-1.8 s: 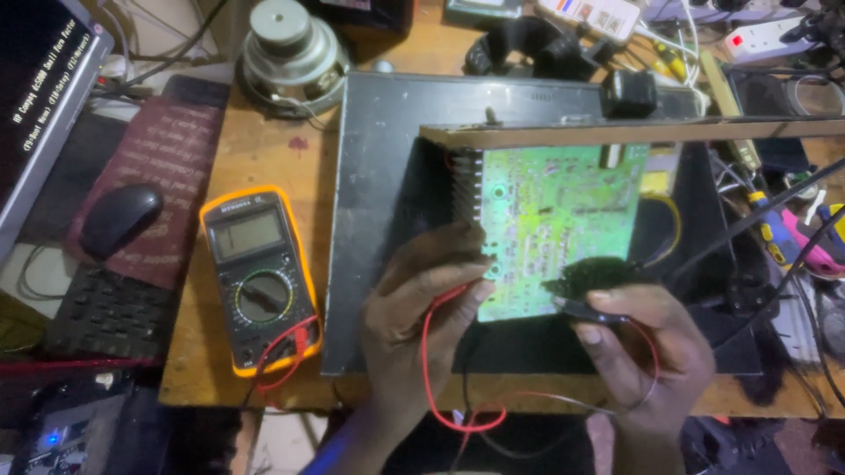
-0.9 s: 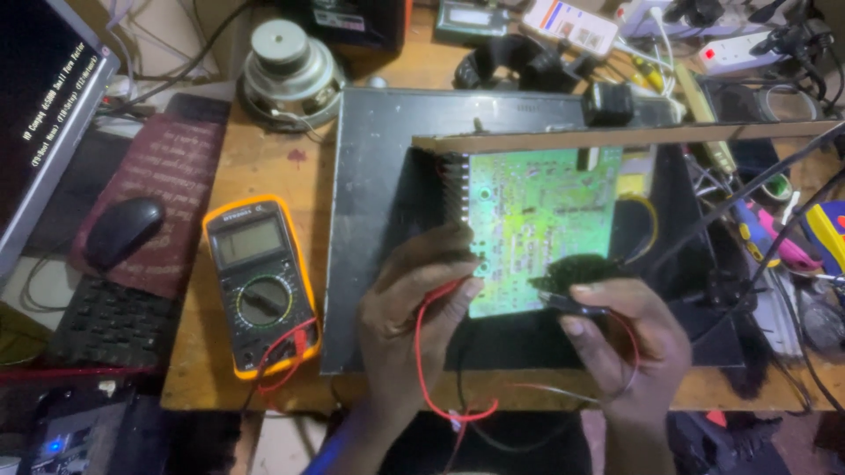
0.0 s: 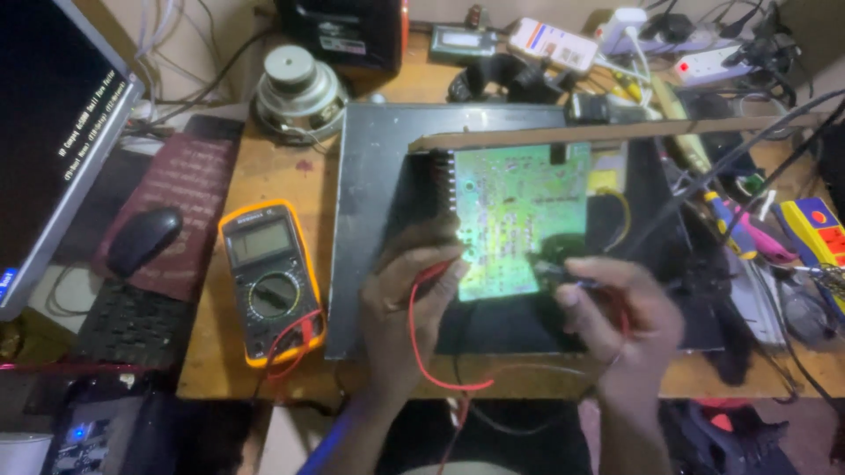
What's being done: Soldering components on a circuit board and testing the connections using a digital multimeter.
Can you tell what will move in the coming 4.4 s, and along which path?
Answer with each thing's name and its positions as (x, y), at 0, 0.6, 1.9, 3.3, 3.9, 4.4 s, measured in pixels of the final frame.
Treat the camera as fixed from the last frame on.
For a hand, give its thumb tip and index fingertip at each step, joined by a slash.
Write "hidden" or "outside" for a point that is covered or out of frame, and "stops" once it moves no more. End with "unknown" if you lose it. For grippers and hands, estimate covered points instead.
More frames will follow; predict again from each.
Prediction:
red multimeter probe: (441, 268) (468, 251) (493, 235) (495, 235) (496, 226) (438, 255)
black multimeter probe: (572, 278) (566, 233) (551, 225) (550, 223) (571, 215) (610, 208)
left hand: (464, 268)/(461, 255) (493, 248)/(488, 232) (515, 231)/(515, 217) (518, 233)/(515, 216) (514, 230)/(515, 214) (464, 239)/(471, 218)
right hand: (567, 287)/(582, 272) (546, 230)/(551, 219) (541, 227)/(550, 211) (540, 227)/(549, 209) (568, 223)/(575, 205) (600, 217)/(615, 200)

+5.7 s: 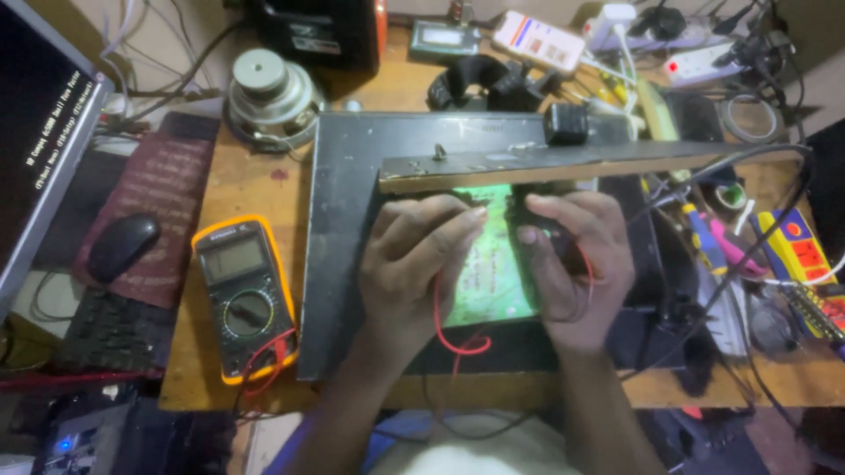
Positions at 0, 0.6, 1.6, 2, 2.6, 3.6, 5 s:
red multimeter probe: (462, 231) (465, 223) (435, 222) (445, 227) (444, 238) (406, 226) (399, 222)
left hand: (479, 234)/(490, 215) (474, 224)/(488, 212) (442, 235)/(451, 215) (457, 227)/(463, 212) (451, 247)/(463, 219) (424, 226)/(406, 223) (409, 232)/(393, 233)

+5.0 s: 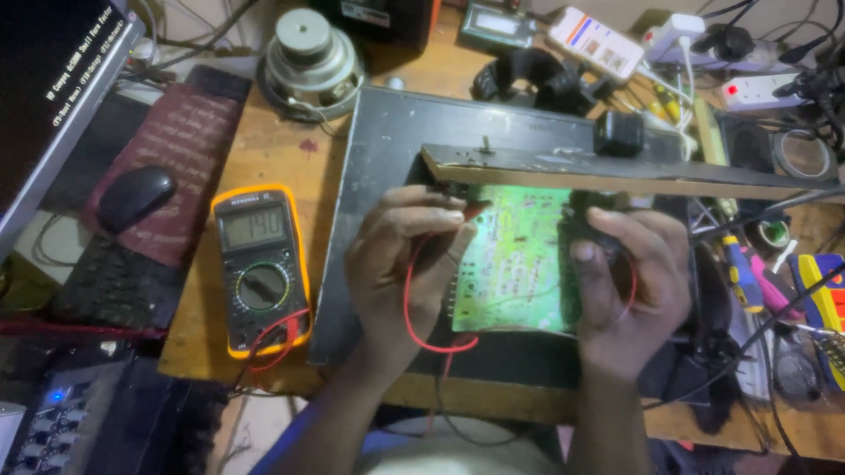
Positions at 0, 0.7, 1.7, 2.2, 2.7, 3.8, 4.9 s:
red multimeter probe: (463, 216) (492, 234) (504, 231) (492, 242) (495, 236) (502, 236) (506, 232)
black multimeter probe: (594, 234) (570, 241) (571, 241) (556, 246) (560, 256) (565, 257) (568, 255)
left hand: (471, 229)/(456, 228) (506, 235)/(496, 227) (524, 238)/(506, 224) (511, 242)/(502, 233) (512, 235)/(502, 226) (525, 242)/(511, 232) (526, 237)/(514, 223)
right hand: (584, 244)/(595, 222) (556, 244)/(564, 221) (556, 246)/(567, 218) (548, 255)/(557, 226) (544, 261)/(555, 227) (552, 259)/(563, 238) (557, 261)/(567, 238)

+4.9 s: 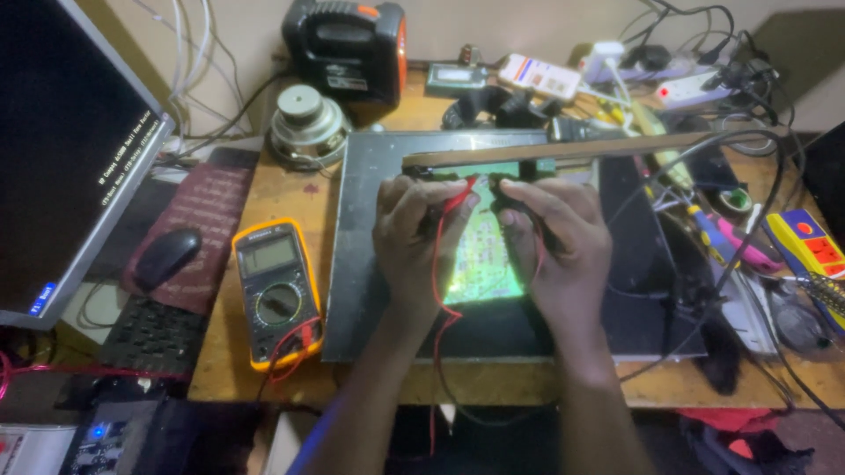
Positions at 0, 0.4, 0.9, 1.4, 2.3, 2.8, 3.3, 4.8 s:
black multimeter probe: (512, 203) (553, 189) (540, 198) (538, 201) (547, 192) (547, 193) (544, 194) (540, 195)
right hand: (505, 210)/(508, 189) (542, 194)/(550, 178) (525, 200)/(535, 187) (520, 203)/(532, 190) (541, 196)/(542, 184) (535, 197)/(540, 183) (532, 198)/(541, 184) (526, 196)/(536, 184)

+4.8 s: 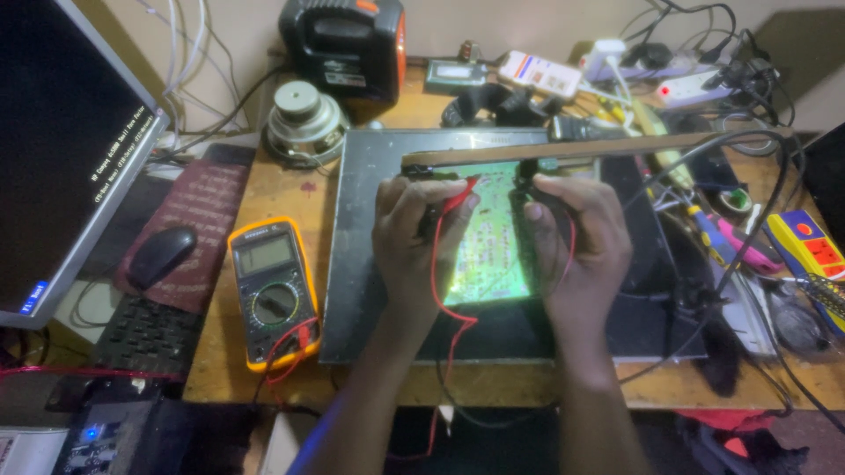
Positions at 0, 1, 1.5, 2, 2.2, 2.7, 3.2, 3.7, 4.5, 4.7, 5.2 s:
red multimeter probe: (461, 197) (461, 196) (462, 197) (463, 196) (463, 196) (464, 195) (466, 195) (467, 195) (466, 194) (464, 196) (476, 186)
left hand: (478, 199)/(463, 185) (477, 199)/(463, 186) (479, 199)/(463, 185) (478, 200)/(461, 185) (476, 200)/(460, 184) (476, 202)/(461, 188) (477, 199)/(462, 187) (479, 198)/(464, 186) (478, 201)/(461, 188) (479, 202)/(462, 187) (498, 191)/(487, 179)

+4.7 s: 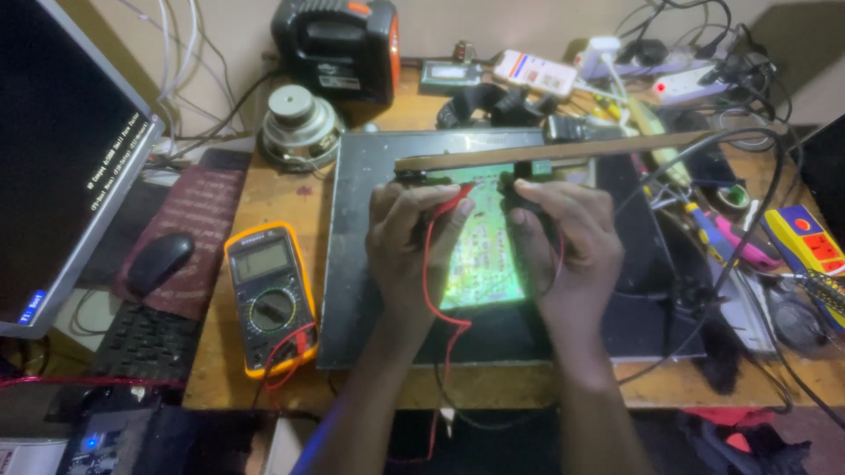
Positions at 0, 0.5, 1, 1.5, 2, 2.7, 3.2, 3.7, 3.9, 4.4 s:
red multimeter probe: (456, 199) (466, 190) (468, 194) (467, 198) (468, 192) (471, 193) (471, 195) (477, 200) stops
left hand: (471, 205)/(454, 191) (489, 194)/(477, 182) (488, 199)/(477, 186) (488, 202)/(478, 188) (485, 198)/(475, 182) (486, 200)/(477, 183) (489, 203)/(484, 177) (497, 205)/(499, 184) (494, 213)/(500, 189) (481, 212)/(487, 196)

